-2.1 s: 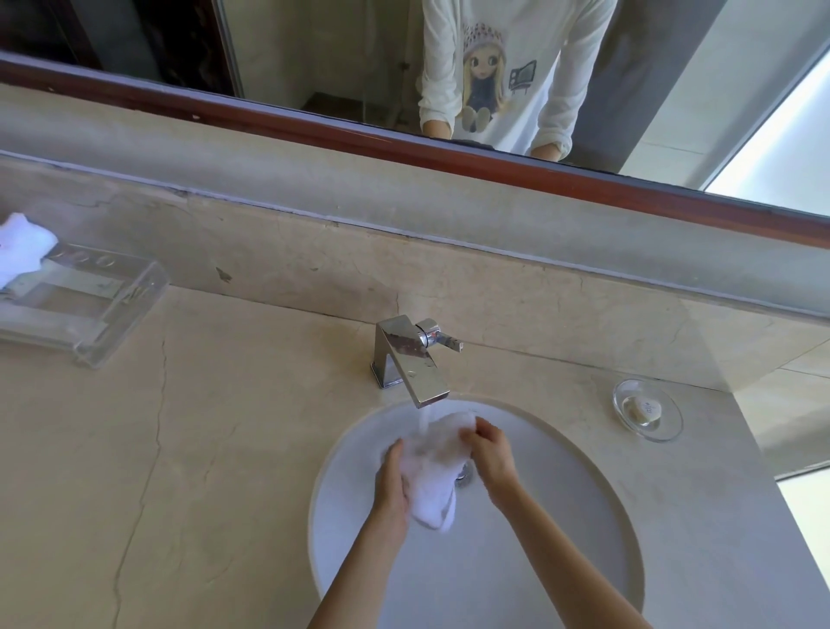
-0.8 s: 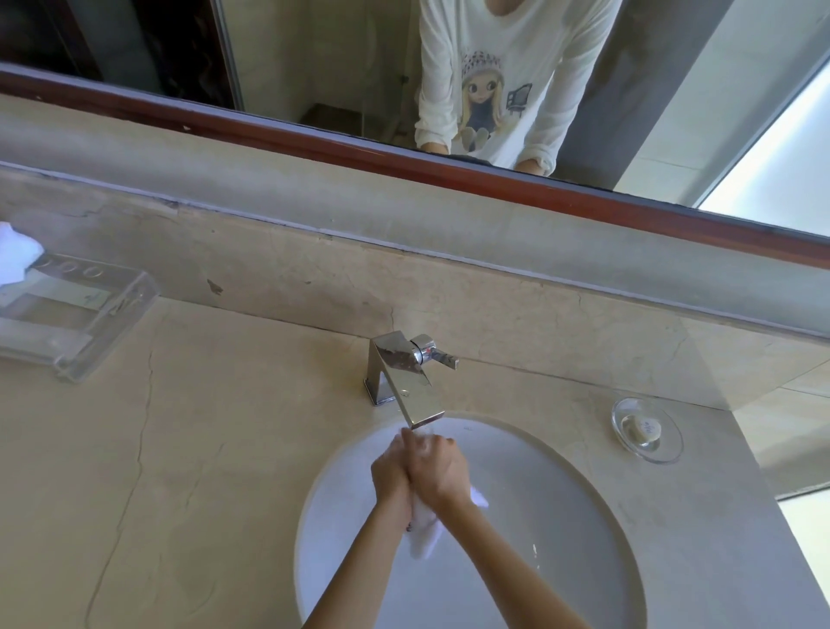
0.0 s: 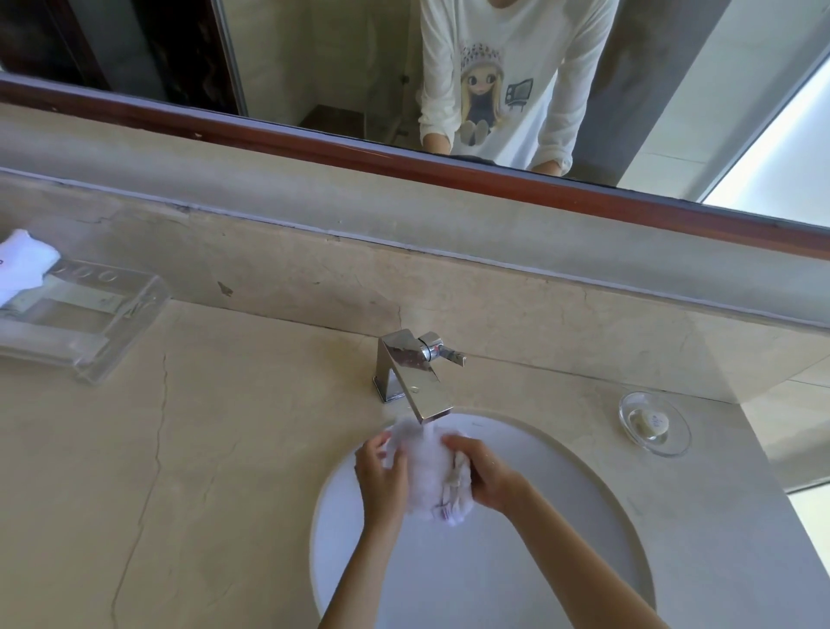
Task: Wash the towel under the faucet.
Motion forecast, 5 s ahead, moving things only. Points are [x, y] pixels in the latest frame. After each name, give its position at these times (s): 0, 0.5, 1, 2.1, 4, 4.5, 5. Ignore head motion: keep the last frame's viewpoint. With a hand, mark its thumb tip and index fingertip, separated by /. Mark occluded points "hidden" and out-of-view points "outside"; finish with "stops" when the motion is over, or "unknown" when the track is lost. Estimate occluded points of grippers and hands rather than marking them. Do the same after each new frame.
white washcloth with red logo: [431, 472] [436, 475] [436, 478] [438, 492] [550, 578] [558, 616] [506, 533]
left hand: [394, 446]/[395, 439] [410, 436]/[416, 446] [400, 425]/[455, 433] [439, 456]/[433, 456] [552, 460]/[514, 437] unknown
right hand: [436, 438]/[422, 452] [448, 429]/[449, 454] [423, 423]/[425, 443] [470, 323]/[471, 352] [539, 538]/[495, 541] [489, 607]/[492, 607] [515, 546]/[523, 506]

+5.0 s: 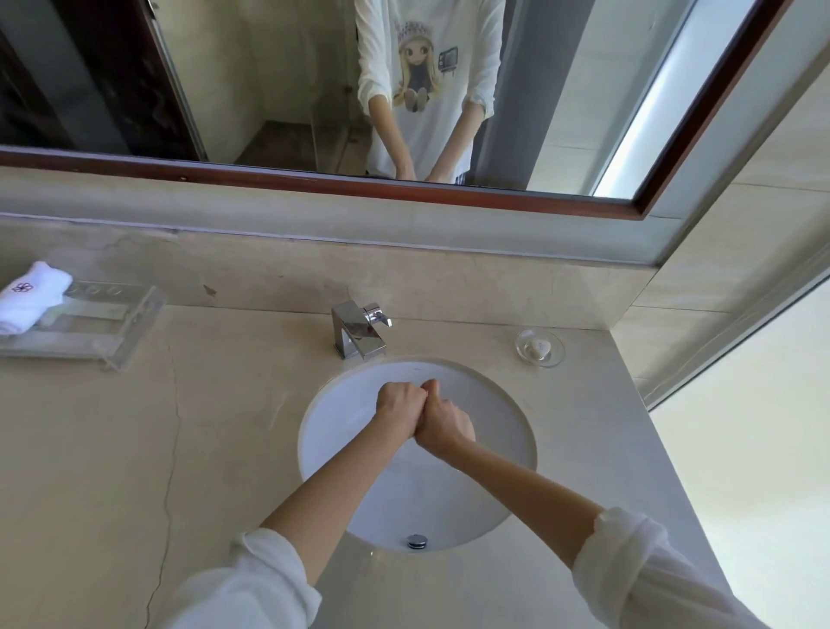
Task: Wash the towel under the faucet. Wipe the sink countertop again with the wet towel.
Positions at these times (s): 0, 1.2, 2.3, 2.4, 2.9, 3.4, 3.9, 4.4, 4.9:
white washcloth with red logo: [423, 412] [422, 411] [408, 425] [399, 428] [344, 387] [286, 414] [261, 371] [219, 391] [231, 443]
left hand: [404, 410]/[409, 394] [383, 415]/[409, 410] [418, 424]/[398, 412] [410, 429]/[390, 418] [331, 396]/[332, 371] [265, 360]/[260, 376] [201, 328]/[211, 329] [177, 381]/[171, 393] [209, 450]/[200, 439]
right hand: [423, 413]/[430, 393] [412, 439]/[414, 429] [400, 417]/[400, 420] [398, 419]/[408, 433] [345, 368]/[354, 389] [297, 403]/[334, 393] [283, 343]/[301, 336] [257, 388]/[267, 372] [204, 477]/[216, 435]

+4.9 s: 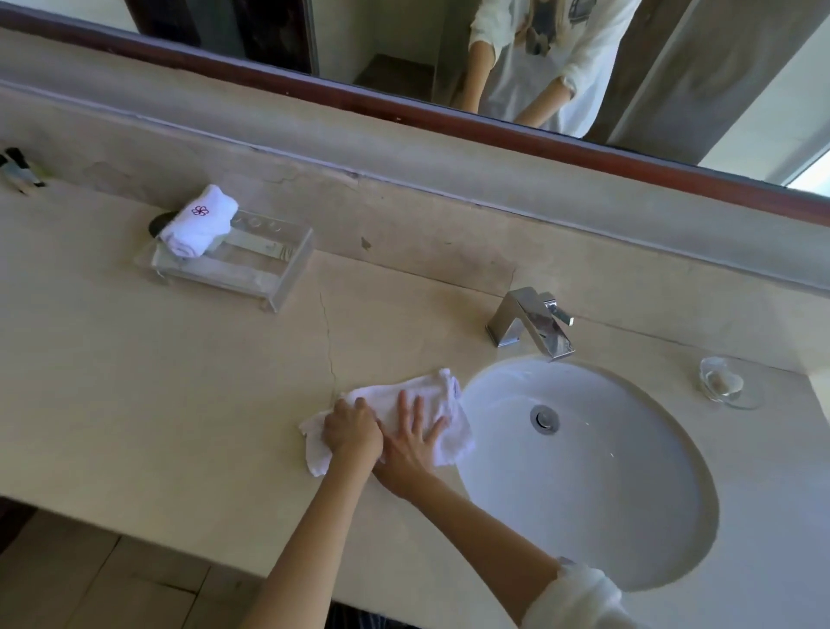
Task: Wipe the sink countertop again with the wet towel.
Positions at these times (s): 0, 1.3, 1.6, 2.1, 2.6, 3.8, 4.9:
white washcloth with red logo: [389, 418] [508, 420] [415, 392] [420, 481] [661, 613] [637, 333] [606, 339]
left hand: [371, 421]/[357, 406] [436, 334]/[428, 332] [424, 333]/[413, 329] [417, 400]/[411, 402] [518, 461]/[508, 460] [551, 350]/[536, 352] [502, 351]/[495, 362]
right hand: [365, 449]/[374, 405] [510, 415]/[494, 414] [424, 373]/[420, 355] [432, 494]/[413, 470] [662, 620]/[640, 610] [646, 340]/[650, 325] [583, 331]/[590, 318]

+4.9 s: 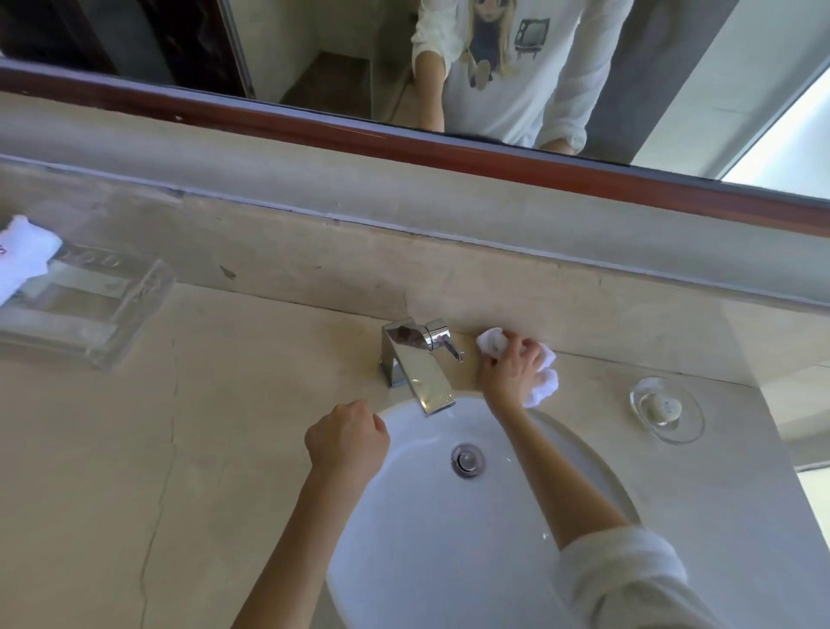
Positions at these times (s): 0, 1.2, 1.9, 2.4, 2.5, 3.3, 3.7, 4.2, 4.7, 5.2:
white washcloth with red logo: [521, 364] [501, 353] [441, 437] [352, 386] [344, 349] [320, 472] [260, 430] outside outside outside
left hand: [362, 407]/[360, 420] [374, 428]/[370, 435] [372, 442]/[368, 450] [276, 435]/[278, 441] [262, 431]/[266, 437] [262, 510]/[264, 501] [150, 554]/[156, 545] [234, 575]/[243, 550] [261, 615]/[261, 592] outside
right hand: [495, 356]/[504, 339] [492, 365]/[479, 346] [446, 440]/[446, 419] [331, 412]/[330, 391] [340, 353]/[337, 338] [346, 492]/[304, 483] [218, 468]/[221, 430] outside outside outside

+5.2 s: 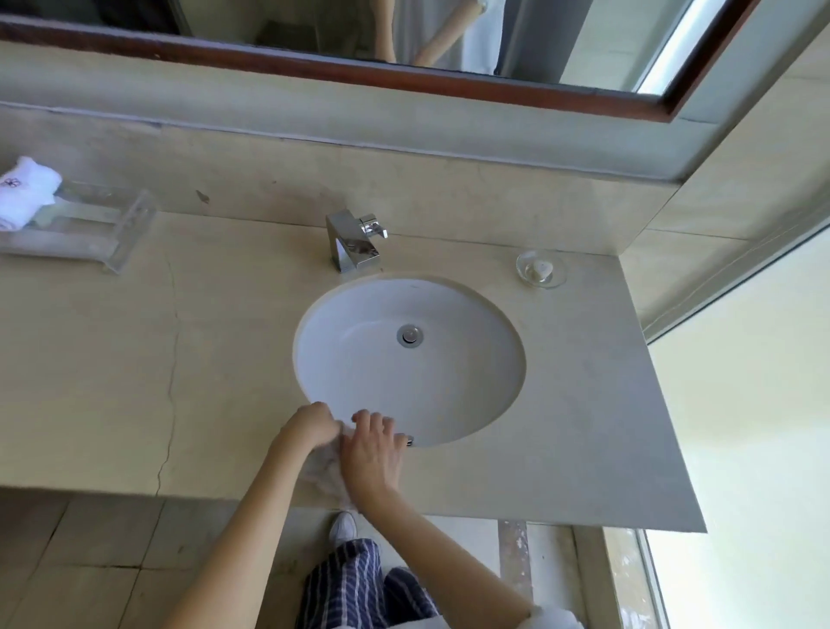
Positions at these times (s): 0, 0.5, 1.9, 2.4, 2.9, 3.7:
white washcloth with red logo: [335, 467] [346, 482] [508, 455] [375, 466] [254, 390] [250, 387]
left hand: [337, 421]/[327, 430] [330, 407]/[322, 425] [296, 374]/[292, 377] [294, 376]/[290, 372] [240, 320]/[242, 318] [196, 272]/[200, 272]
right hand: [353, 440]/[351, 434] [332, 436]/[340, 434] [484, 450]/[479, 428] [345, 496]/[331, 469] [240, 386]/[243, 367] [229, 423]/[210, 393]

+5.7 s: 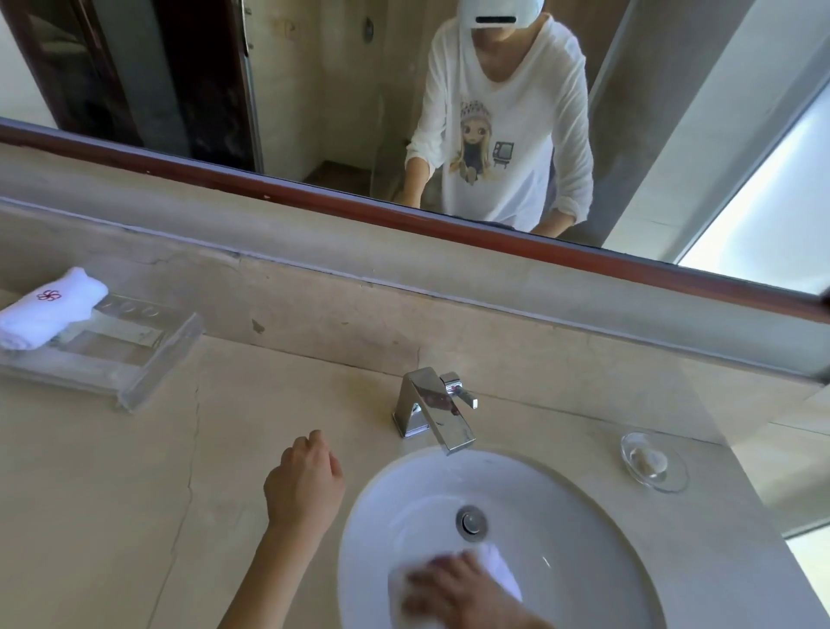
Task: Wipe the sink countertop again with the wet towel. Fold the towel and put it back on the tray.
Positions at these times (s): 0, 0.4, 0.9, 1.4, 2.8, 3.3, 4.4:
white washcloth with red logo: hidden [511, 455] [621, 522] [585, 483] [345, 537] [227, 549] [144, 528]

